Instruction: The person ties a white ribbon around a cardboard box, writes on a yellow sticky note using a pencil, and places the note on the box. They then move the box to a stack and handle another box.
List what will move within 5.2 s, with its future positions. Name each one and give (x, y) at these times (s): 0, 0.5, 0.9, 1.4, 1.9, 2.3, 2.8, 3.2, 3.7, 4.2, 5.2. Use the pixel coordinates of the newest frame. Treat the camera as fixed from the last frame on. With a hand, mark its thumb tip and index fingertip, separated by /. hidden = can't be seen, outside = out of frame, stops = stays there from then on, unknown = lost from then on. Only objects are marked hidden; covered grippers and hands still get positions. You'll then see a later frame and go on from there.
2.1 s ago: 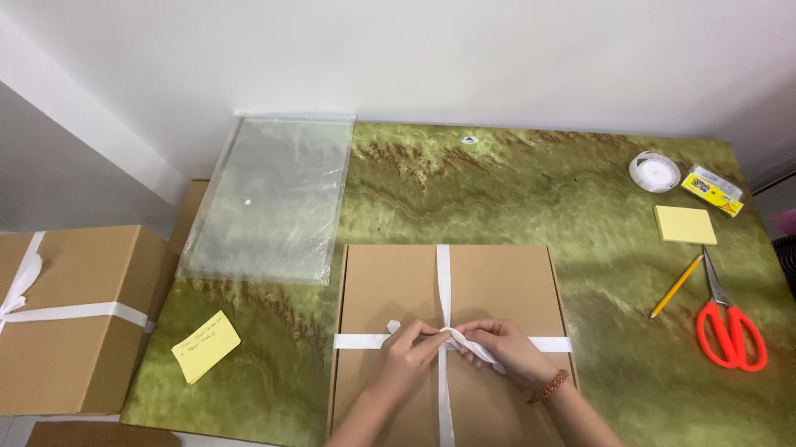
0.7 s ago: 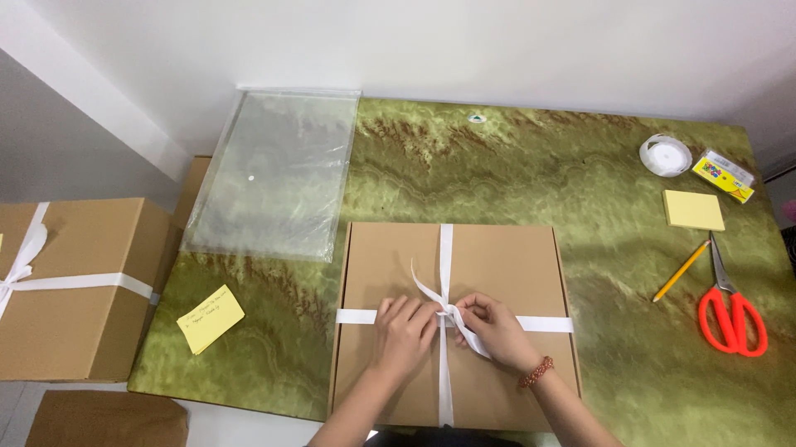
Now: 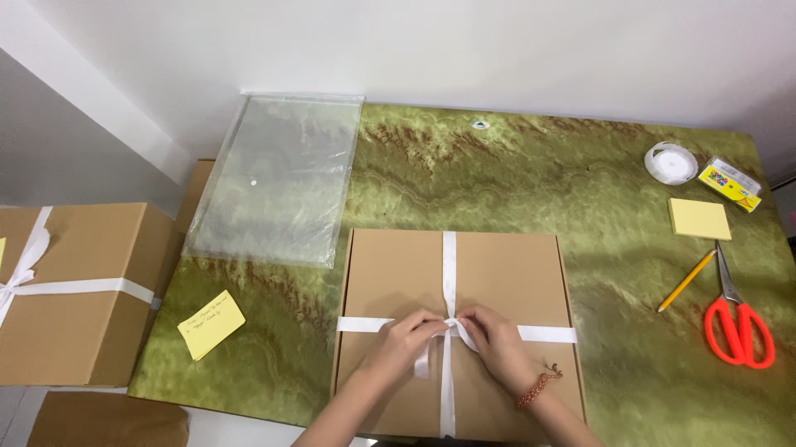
left hand: (441, 327)/(446, 333) (407, 337)/(419, 332) (405, 321)/(410, 317) (443, 304)/(442, 295) (451, 318)/(449, 314) (446, 311)/(455, 312) (459, 323)/(458, 304) (450, 306)/(447, 308) (462, 311)/(455, 304) (430, 339)/(425, 325) (421, 298)/(425, 295)
right hand: (461, 322)/(456, 323) (484, 322)/(487, 321) (490, 321)/(490, 319) (479, 317)/(482, 301) (476, 314)/(479, 294) (481, 296)/(469, 282) (474, 297)/(470, 301) (465, 333)/(467, 348) (458, 343)/(475, 361) (483, 299)/(485, 292) (453, 327)/(452, 326)

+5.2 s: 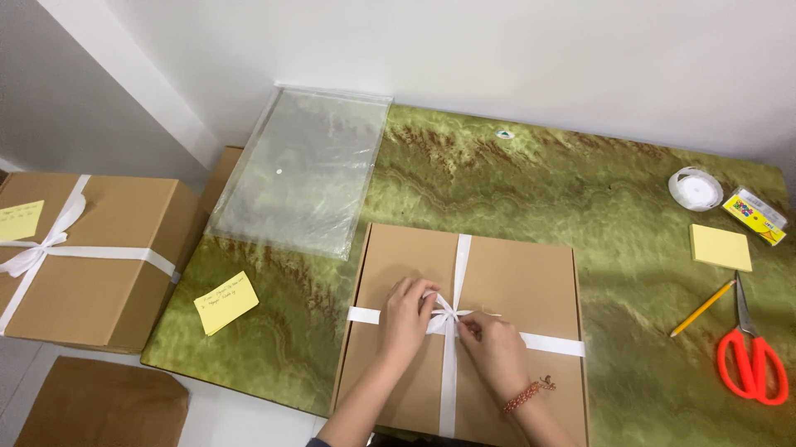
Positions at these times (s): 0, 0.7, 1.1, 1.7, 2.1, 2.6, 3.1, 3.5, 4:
left hand: (432, 295)/(436, 292) (451, 335)/(446, 331) (455, 331)/(458, 313) (455, 310)/(450, 314) (456, 314)/(450, 313) (455, 318)/(457, 319) (458, 320)/(458, 321) (456, 328)/(458, 322) (452, 337)/(456, 325)
right hand: (460, 327)/(459, 326) (466, 336)/(462, 333) (475, 330)/(469, 321) (468, 333)/(466, 339) (464, 346)/(466, 365) (457, 351)/(470, 356) (464, 323)/(466, 319) (460, 324)/(463, 321) (466, 324)/(461, 318)

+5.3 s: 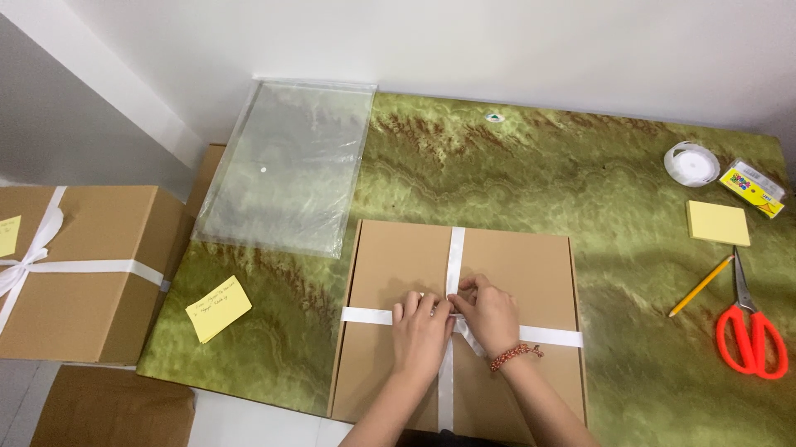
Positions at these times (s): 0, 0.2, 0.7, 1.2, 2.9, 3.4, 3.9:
left hand: (454, 319)/(446, 313) (453, 315)/(446, 316) (456, 323)/(457, 319) (428, 318)/(425, 302) (474, 325)/(482, 318) (606, 248)/(637, 192) unknown
right hand: (452, 298)/(463, 290) (455, 297)/(461, 297) (455, 292)/(460, 289) (475, 319)/(471, 312) unknown

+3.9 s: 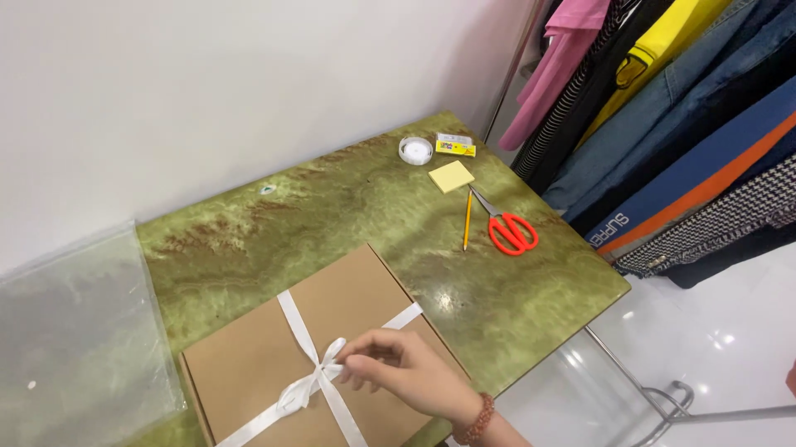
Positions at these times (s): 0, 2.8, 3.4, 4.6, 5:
yellow sticky note pad: (451, 176) (395, 199) (369, 298) (371, 305) (369, 309)
yellow pencil: (468, 220) (395, 174) (346, 276) (399, 266) (378, 282)
right hand: (351, 362)/(343, 367) (389, 189)/(391, 185) (350, 293)/(347, 276) (417, 235)/(376, 261) (349, 270)/(339, 279)

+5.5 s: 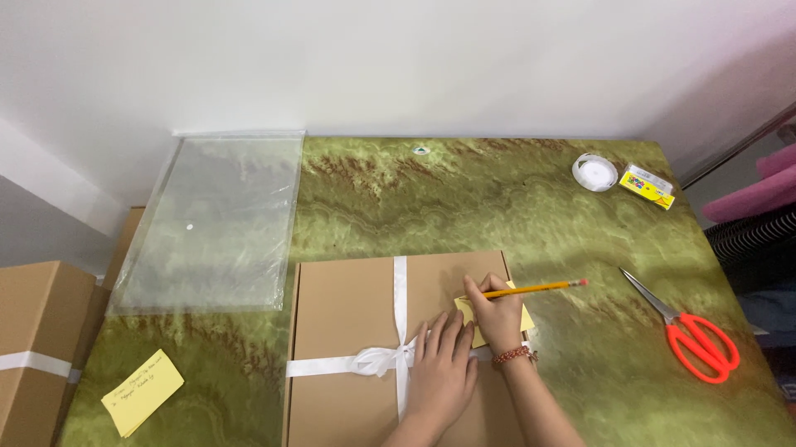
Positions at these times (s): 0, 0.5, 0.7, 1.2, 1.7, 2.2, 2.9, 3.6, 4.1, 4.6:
right hand: (466, 281)/(483, 304) (471, 284)/(480, 306) (473, 282)/(481, 307) (478, 283)/(482, 306) (479, 282)/(484, 306) (484, 284)/(490, 306) (473, 279)/(483, 288) (487, 281)/(494, 303) stops

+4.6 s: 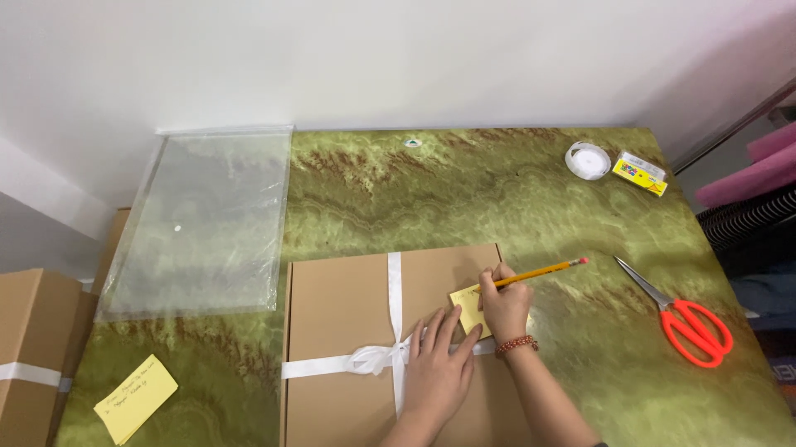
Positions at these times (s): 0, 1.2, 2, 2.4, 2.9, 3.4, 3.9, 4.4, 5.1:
yellow pencil: (531, 274) (537, 271) (539, 274) (548, 262) (546, 265) (547, 264) (547, 267) (562, 269) (535, 270)
right hand: (487, 271)/(490, 295) (492, 270)/(494, 295) (494, 268)/(497, 293) (500, 269)/(504, 290) (498, 265)/(504, 290) (501, 270)/(505, 289) (503, 266)/(507, 288) (511, 261)/(520, 286) (477, 248)/(479, 262)

